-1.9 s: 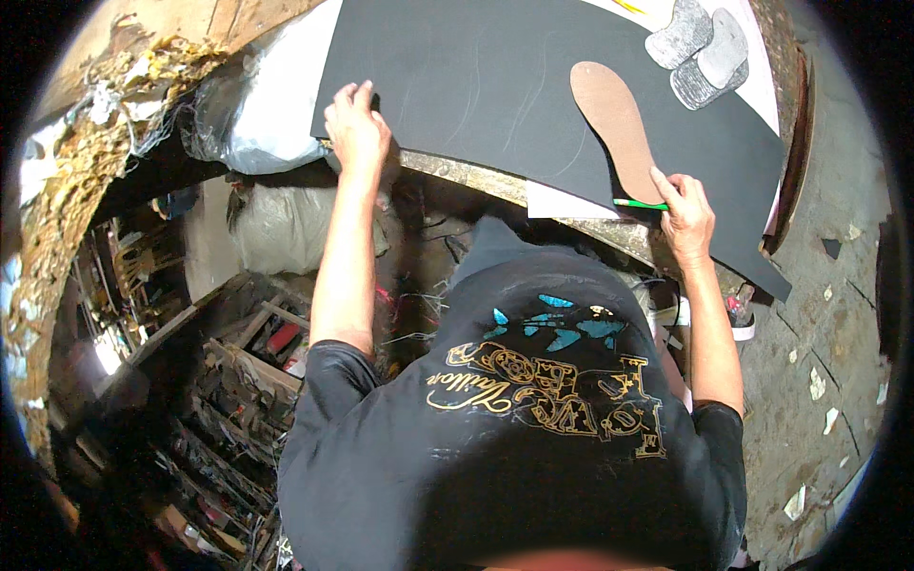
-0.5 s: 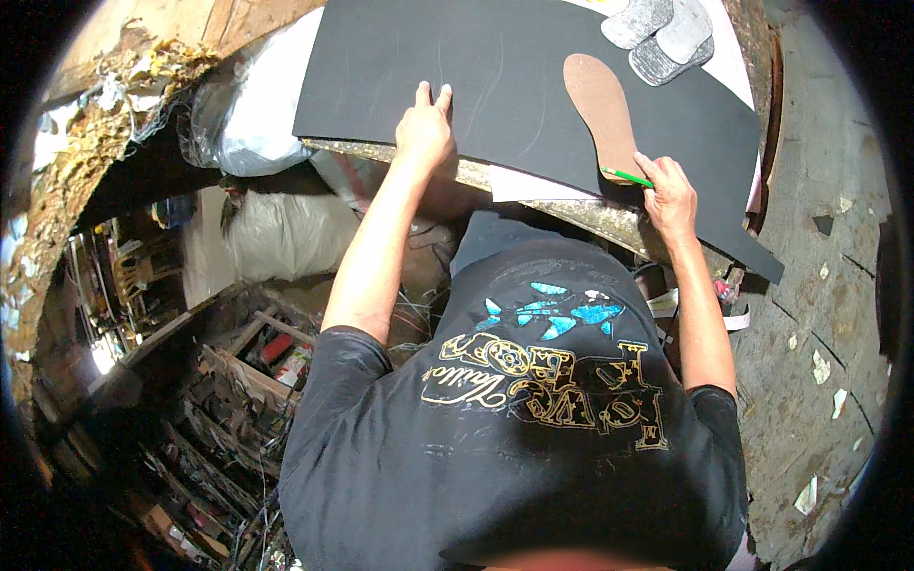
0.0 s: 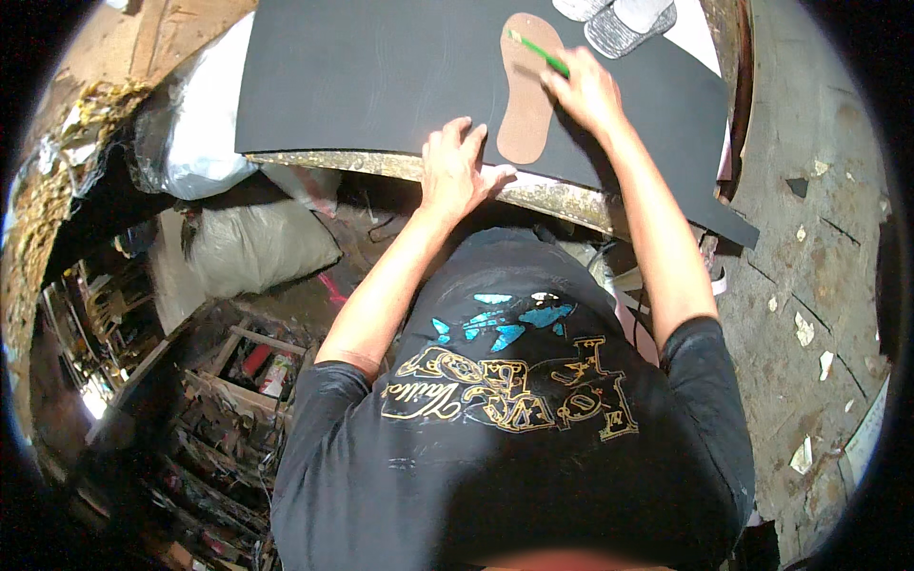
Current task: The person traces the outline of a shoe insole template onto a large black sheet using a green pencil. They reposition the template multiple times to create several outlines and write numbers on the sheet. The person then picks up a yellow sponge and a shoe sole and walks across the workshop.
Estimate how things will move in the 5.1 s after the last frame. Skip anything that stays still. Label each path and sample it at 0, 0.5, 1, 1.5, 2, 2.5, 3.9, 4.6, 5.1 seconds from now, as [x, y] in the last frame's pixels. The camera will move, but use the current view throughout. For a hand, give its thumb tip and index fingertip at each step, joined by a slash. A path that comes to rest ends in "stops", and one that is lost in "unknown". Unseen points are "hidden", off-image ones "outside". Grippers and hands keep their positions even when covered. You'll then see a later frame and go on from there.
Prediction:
brown insole template: [528, 89] [531, 90] [527, 91] [525, 91] [525, 93] [520, 94] [528, 87] [535, 70] [530, 81]
green pencil: [540, 53] [558, 29] [559, 34] [558, 36] [561, 40] [484, 68] [571, 159] [503, 156] [546, 189]
left hand: [502, 168]/[484, 132] [511, 171]/[490, 137] [513, 174]/[490, 136] [511, 170]/[486, 135] [498, 157]/[489, 131] [533, 155]/[543, 120] [501, 139]/[535, 79] [557, 120]/[561, 106] [532, 111]/[538, 89]
right hand: [550, 77]/[552, 59] [541, 50]/[549, 27] [544, 50]/[554, 27] [541, 49]/[548, 22] [541, 50]/[548, 25] [465, 78]/[477, 80] [555, 141]/[560, 141] [500, 134]/[517, 128] [525, 178]/[525, 172]

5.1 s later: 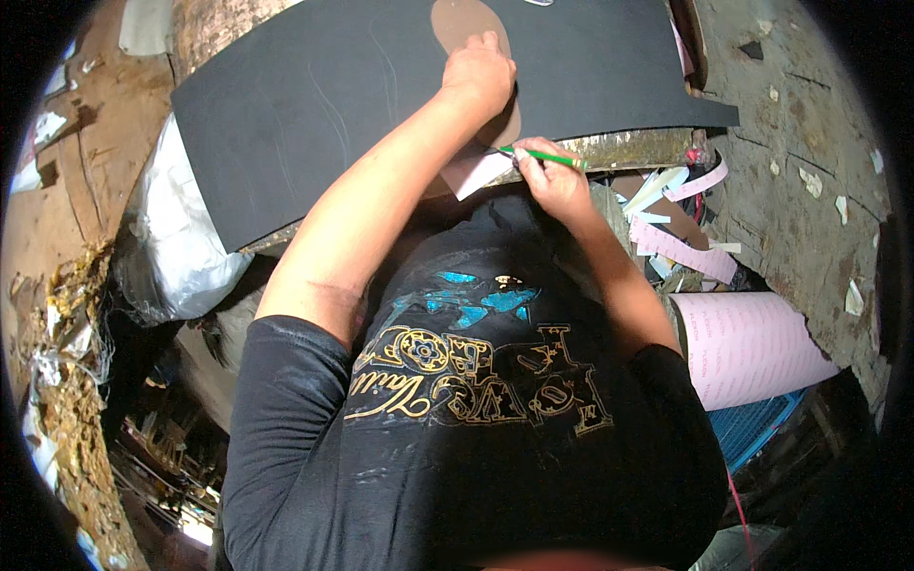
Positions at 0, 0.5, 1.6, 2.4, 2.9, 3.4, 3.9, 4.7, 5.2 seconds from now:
brown insole template: [478, 57] [472, 44] [282, 293] [284, 280] [287, 289] [310, 301] [305, 289] stops
green pencil: [544, 156] [577, 31] [259, 153] [278, 86] outside outside [213, 157] [246, 78] [265, 99]
left hand: [494, 86]/[488, 62] [514, 100]/[470, 64] [306, 315]/[301, 309] [306, 312]/[304, 310] [307, 316]/[305, 315] [333, 332]/[327, 331] [325, 319]/[320, 314] stops
right hand: [521, 153]/[517, 148] [535, 36]/[540, 40] [239, 182]/[250, 167] [251, 112]/[266, 102] outside outside [228, 171]/[235, 159] [257, 106]/[263, 98] [281, 115]/[288, 103]

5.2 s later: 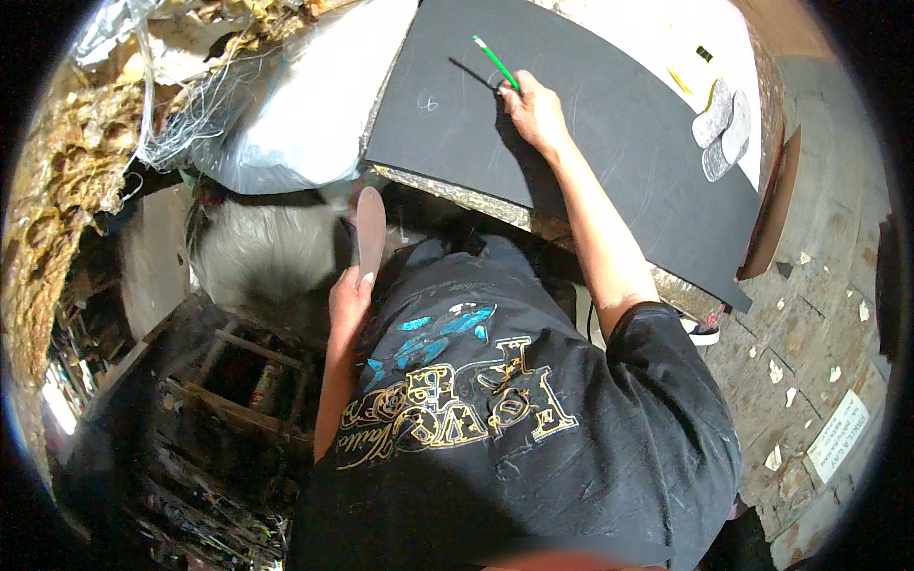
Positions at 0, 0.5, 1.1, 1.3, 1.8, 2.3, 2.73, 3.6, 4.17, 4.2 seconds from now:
brown insole template: [370, 236] [379, 234] [378, 231] [382, 231] [381, 231] [373, 227] [370, 235] [496, 221] [691, 259] [690, 266]
green pencil: [497, 64] [536, 93] [604, 97] [609, 118] [637, 135] [684, 163] [687, 166] [639, 40] [711, 247] [710, 253]
left hand: [367, 277]/[363, 267] [371, 274]/[368, 263] [365, 270]/[365, 258] [366, 267]/[366, 254] [363, 266]/[363, 256] [357, 260]/[357, 251] [353, 270]/[353, 257] [490, 257]/[494, 237] [478, 176]/[475, 177] [457, 167]/[456, 171]
right hand: [500, 90]/[509, 86] [537, 123]/[546, 119] [596, 120]/[603, 121] [598, 136]/[605, 139] [625, 155]/[631, 157] [667, 171]/[669, 178] [670, 177]/[673, 183] [619, 45]/[615, 50] [681, 248]/[672, 239] [689, 254]/[682, 247]

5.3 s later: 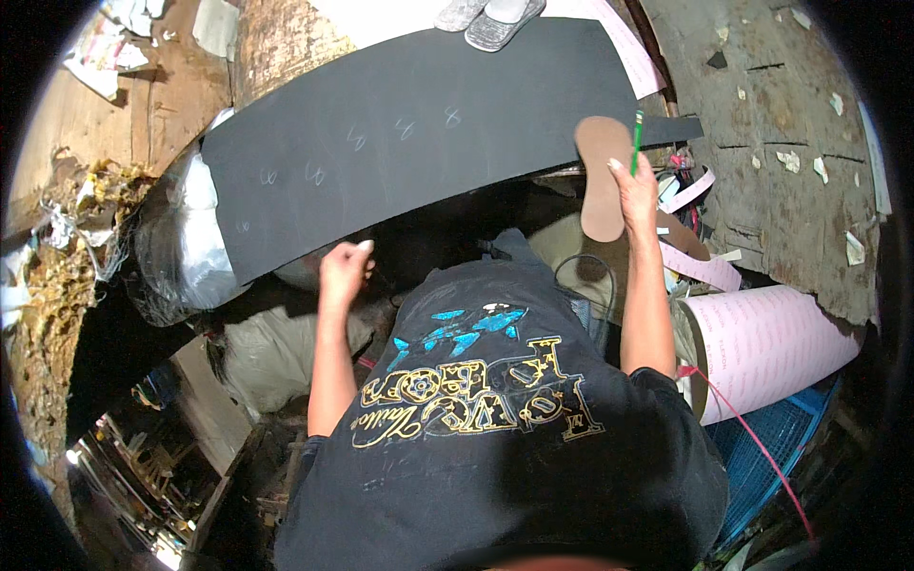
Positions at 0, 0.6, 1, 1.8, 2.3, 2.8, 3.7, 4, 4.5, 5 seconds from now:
brown insole template: [604, 177] [662, 175] [654, 155] [320, 51] stops
green pencil: [637, 143] [695, 165] [681, 145] [389, 7] [531, 82] [561, 75] [567, 76] [571, 65] [570, 65] [569, 58]
large black sheet: [440, 123] [445, 123] [441, 122] [393, 129] [400, 127] [415, 130] [399, 130] [396, 132] [399, 133] [395, 150]
gray speckled insole: [460, 13] outside outside outside stops
light gray insole: [507, 9] outside outside outside stops
dark speckled insole: [494, 33] [494, 21] [486, 4] stops
left hand: [369, 241]/[365, 259] [485, 53]/[471, 52] [416, 51]/[407, 51] [390, 210]/[380, 203] [337, 183]/[336, 177] unknown
right hand: [612, 159]/[626, 144] [682, 177]/[669, 169] [674, 162]/[668, 150] [377, 29]/[381, 19] [532, 104]/[529, 105] [560, 98]/[553, 101] [562, 93]/[569, 101] [566, 80]/[580, 92] [565, 78]/[580, 96] [566, 72]/[580, 87]

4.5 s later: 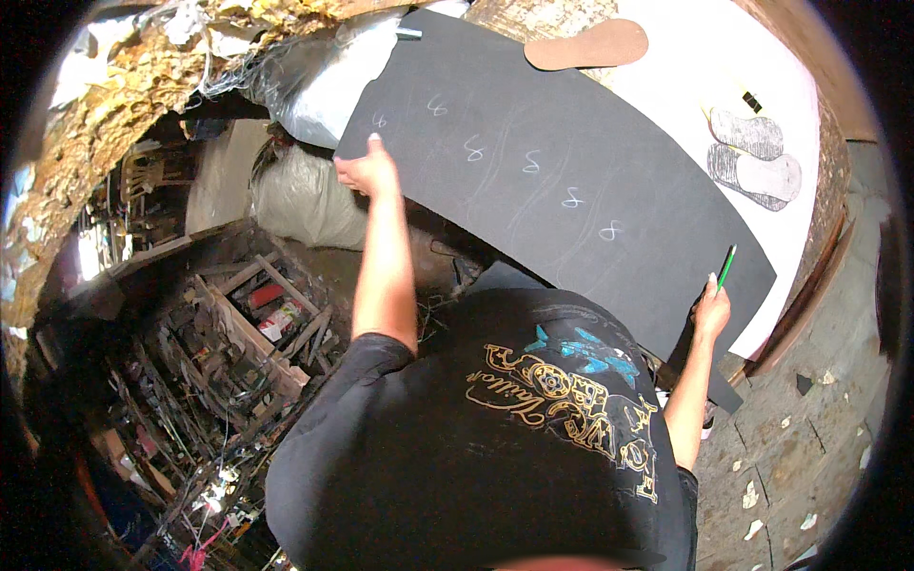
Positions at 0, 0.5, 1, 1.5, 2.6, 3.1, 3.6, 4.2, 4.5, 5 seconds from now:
brown insole template: [587, 47] [587, 47] [587, 47] hidden [597, 43] [591, 22] stops
green pencil: [725, 270] [731, 265] [712, 320] [713, 314] [689, 259] [682, 261] stops
large black sheet: [568, 178] [551, 194] [549, 198] [553, 191] [586, 202] [599, 200] stops
gray speckled insole: [747, 133] [747, 133] [747, 133] [747, 133] [747, 133] [747, 133] [783, 166] [701, 220] stops
flat yellow piece: hidden hidden hidden hidden hidden hidden [755, 152] [705, 105] [686, 75] [691, 87]
left hand: [373, 140]/[333, 162] [319, 194]/[329, 186] [306, 162]/[313, 164] [451, 208]/[476, 209] [563, 68]/[561, 42] [716, 134]/[721, 119] [742, 146]/[742, 135] [710, 96]/[707, 91] [699, 68]/[696, 65] [719, 90]/[691, 72]
right hand: [711, 274]/[704, 294] [717, 271]/[712, 289] [694, 326]/[685, 334] [695, 318]/[687, 326] [689, 275]/[689, 287] stops

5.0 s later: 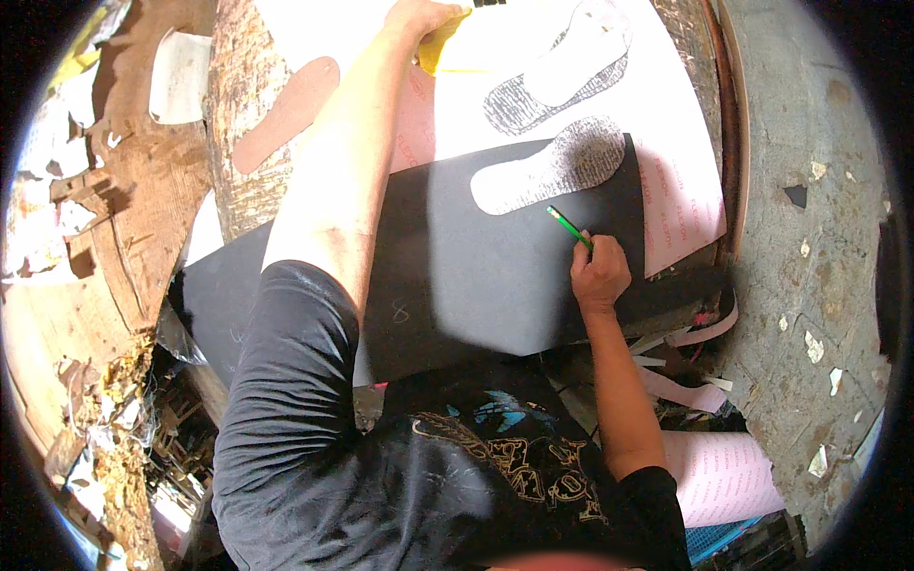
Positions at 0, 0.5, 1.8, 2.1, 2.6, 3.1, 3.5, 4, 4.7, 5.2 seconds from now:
green pencil: [570, 227] [571, 229] [571, 228] [571, 228] [571, 230] [570, 229] [571, 229] [570, 217] [549, 294] [621, 95]
gray speckled insole: [550, 168] [550, 168] [550, 168] [550, 168] [550, 168] [550, 168] [550, 168] [557, 160] [544, 259] [627, 72]
left hand: [463, 14]/[426, 26] [466, 17]/[429, 19] [439, 17]/[412, 14] [445, 32]/[423, 16] [461, 70]/[446, 20] [453, 77]/[452, 20] [453, 77]/[452, 20] [510, 181]/[497, 143] [514, 296]/[518, 291] [364, 291]/[357, 279]
right hand: [583, 235]/[592, 248] [584, 235]/[592, 248] [584, 235]/[593, 247] [586, 235]/[593, 247] [585, 235]/[594, 248] [585, 234]/[593, 249] [583, 235]/[592, 249] [582, 230]/[591, 239] [568, 291]/[559, 275] [620, 125]/[607, 87]

